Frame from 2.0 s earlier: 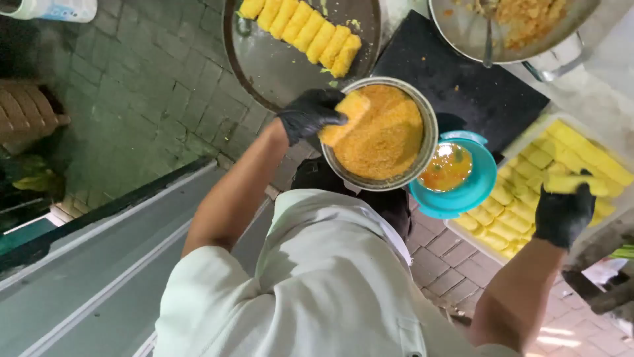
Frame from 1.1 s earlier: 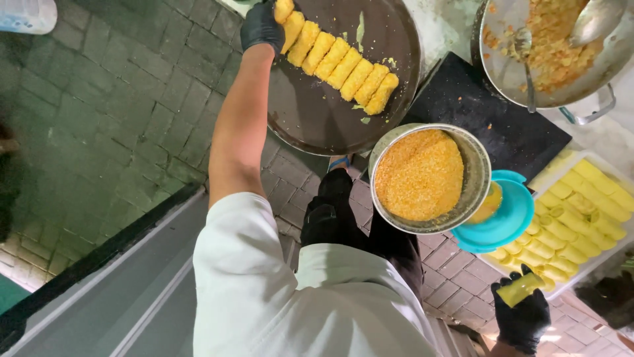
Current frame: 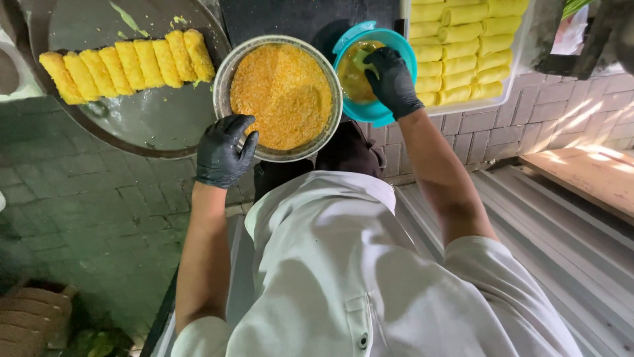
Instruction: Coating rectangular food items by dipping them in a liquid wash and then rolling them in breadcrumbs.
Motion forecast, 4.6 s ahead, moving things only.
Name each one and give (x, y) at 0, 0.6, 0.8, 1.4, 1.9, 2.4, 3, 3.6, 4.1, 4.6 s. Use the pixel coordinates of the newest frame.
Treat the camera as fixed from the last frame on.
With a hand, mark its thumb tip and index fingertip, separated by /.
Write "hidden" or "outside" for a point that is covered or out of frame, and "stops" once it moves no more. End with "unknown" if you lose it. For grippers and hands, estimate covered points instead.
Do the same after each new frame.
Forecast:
yellow rolled crepe: (367, 61) (361, 58) (363, 65) (376, 66) (397, 91) (395, 83) (281, 131) hidden hidden hidden
left hand: (254, 131)/(254, 117) (250, 141)/(249, 129) (249, 140)/(249, 128) (254, 134)/(253, 124) (271, 127)/(270, 114) (276, 94)/(271, 69) (302, 67)/(299, 62) (296, 148)/(312, 113) (308, 100)/(289, 78) (282, 83)/(259, 63)
right hand: (367, 68)/(366, 58) (367, 75)/(370, 54) (366, 71)/(365, 53) (385, 68)/(388, 66) (377, 114)/(375, 83) (402, 85)/(409, 70) (318, 148)/(319, 142) (422, 76)/(422, 74) (457, 26)/outside (459, 17)/outside

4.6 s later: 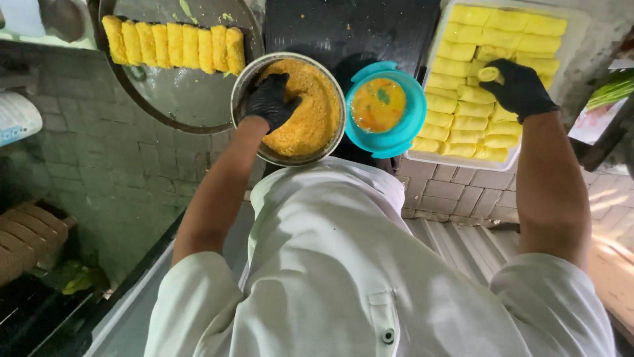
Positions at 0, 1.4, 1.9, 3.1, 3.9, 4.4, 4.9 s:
yellow rolled crepe: (488, 74) (363, 76) (366, 106) outside stops
yellow rolled crepe: hidden hidden hidden hidden hidden (468, 95) (493, 77)
left hand: (301, 98)/(287, 74) outside (125, 9)/outside (315, 78)/(315, 58) (319, 120)/(315, 93) (315, 106)/(297, 68) (304, 84)/(300, 74)
right hand: (479, 83)/(486, 67) (350, 93)/(353, 83) (372, 117)/(364, 112) (313, 151)/(306, 150) (492, 83)/(496, 65) (463, 106)/(464, 81) (510, 68)/(503, 51)

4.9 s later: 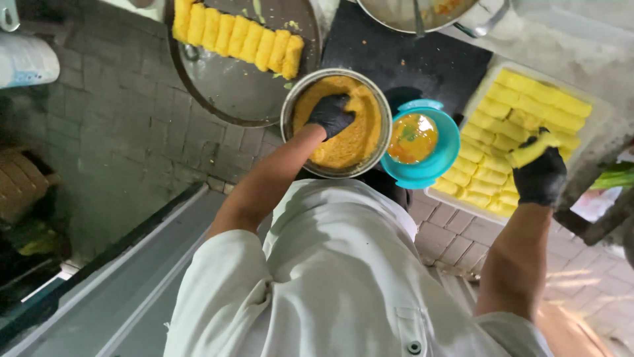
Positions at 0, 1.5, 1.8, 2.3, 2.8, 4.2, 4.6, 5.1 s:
yellow rolled crepe: (532, 151) (420, 120) (408, 124) (412, 129) (410, 150) (341, 140) hidden hidden
left hand: (356, 114)/(352, 103) (292, 93)/(299, 82) (331, 141)/(339, 130) (331, 138)/(337, 128) (329, 132)/(333, 120) (365, 108)/(371, 108) (338, 157)/(370, 132) (362, 134)/(352, 111)
right hand: (550, 148)/(545, 131) (418, 131)/(432, 120) (405, 131)/(417, 115) (410, 138)/(421, 122) (416, 154)/(420, 144) (409, 168)/(403, 171) (468, 168)/(460, 170) (492, 166)/(494, 143)

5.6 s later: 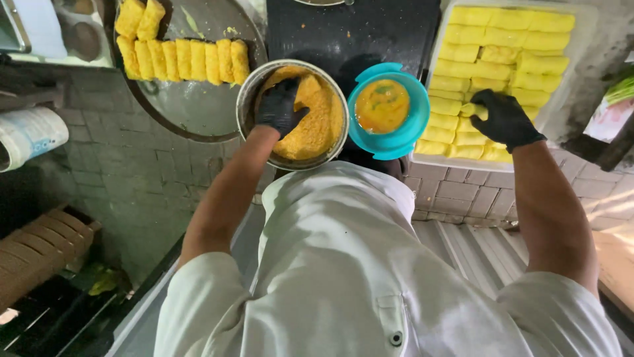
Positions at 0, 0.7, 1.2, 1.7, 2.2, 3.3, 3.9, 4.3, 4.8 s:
yellow rolled crepe: hidden (207, 73) outside (159, 13) stops
yellow rolled crepe: (474, 110) (387, 127) (384, 86) (386, 90) (375, 108) (396, 119) (294, 113) (300, 124) hidden
left hand: (308, 108)/(299, 79) (204, 80)/(200, 59) (173, 5)/outside (176, 33)/(160, 10) (260, 113)/(256, 103) (291, 106)/(289, 92) (303, 73)/(308, 59) (325, 96)/(329, 92) (294, 153)/(318, 121)
right hand: (471, 117)/(473, 98) (358, 131)/(363, 119) (361, 91)/(375, 86) (395, 88)/(391, 85) (409, 89)/(405, 95) (402, 129)/(402, 110) (291, 135)/(283, 131) (367, 142)/(358, 145) (405, 131)/(394, 132)

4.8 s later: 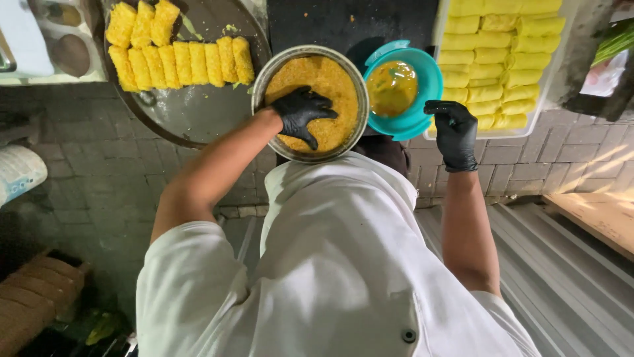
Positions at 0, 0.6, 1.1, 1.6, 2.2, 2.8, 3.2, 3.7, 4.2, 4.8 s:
yellow rolled crepe: hidden hidden hidden (240, 74) (181, 9) (176, 12) stops
yellow rolled crepe: (540, 26) (540, 26) (530, 30) (530, 30) (386, 68) (386, 63) (383, 69) (387, 80) (391, 95) (402, 98)
left hand: (318, 150)/(338, 115) (338, 96)/(324, 90) (312, 89)/(299, 66) (249, 78)/(239, 60) (181, 27)/(166, 1) (289, 121)/(288, 104) (298, 121)/(298, 111) (297, 121)/(297, 116) (299, 119)/(297, 116) (311, 77)/(306, 61)
right hand: (437, 110)/(427, 112) (535, 46)/(543, 11) (529, 41)/(530, 21) (540, 27)/(516, 17) (387, 87)/(398, 73) (383, 90)/(393, 75) (387, 81)/(392, 69) (387, 90)/(393, 76) (394, 107)/(394, 86) (407, 102)/(413, 86)

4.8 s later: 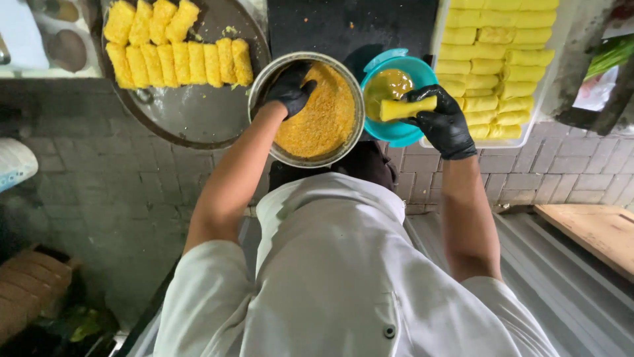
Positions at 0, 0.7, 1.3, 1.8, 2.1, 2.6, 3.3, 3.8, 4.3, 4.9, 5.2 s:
yellow rolled crepe: (407, 107) hidden hidden hidden hidden (240, 55) outside (200, 5) stops
yellow rolled crepe: hidden hidden hidden (523, 52) (523, 59) (538, 47) (398, 96) (383, 76) (381, 95) (387, 99) (401, 100)
left hand: (315, 82)/(309, 67) (342, 121)/(344, 118) (339, 123)/(331, 94) (324, 90)/(313, 69) (322, 83)/(314, 55) (247, 66)/(237, 47) (196, 16)/outside (266, 90)/(266, 75) (312, 119)/(316, 109) (310, 100)/(309, 85) (315, 75)/(312, 61)
right hand: (411, 112)/(417, 96) (401, 131)/(402, 128) (495, 85)/(497, 80) (528, 69)/(520, 39) (527, 66)/(525, 47) (542, 48)/(528, 25) (391, 97)/(401, 86) (384, 85)/(390, 73) (382, 88)/(386, 82) (382, 101)/(383, 88) (391, 110)/(397, 92)

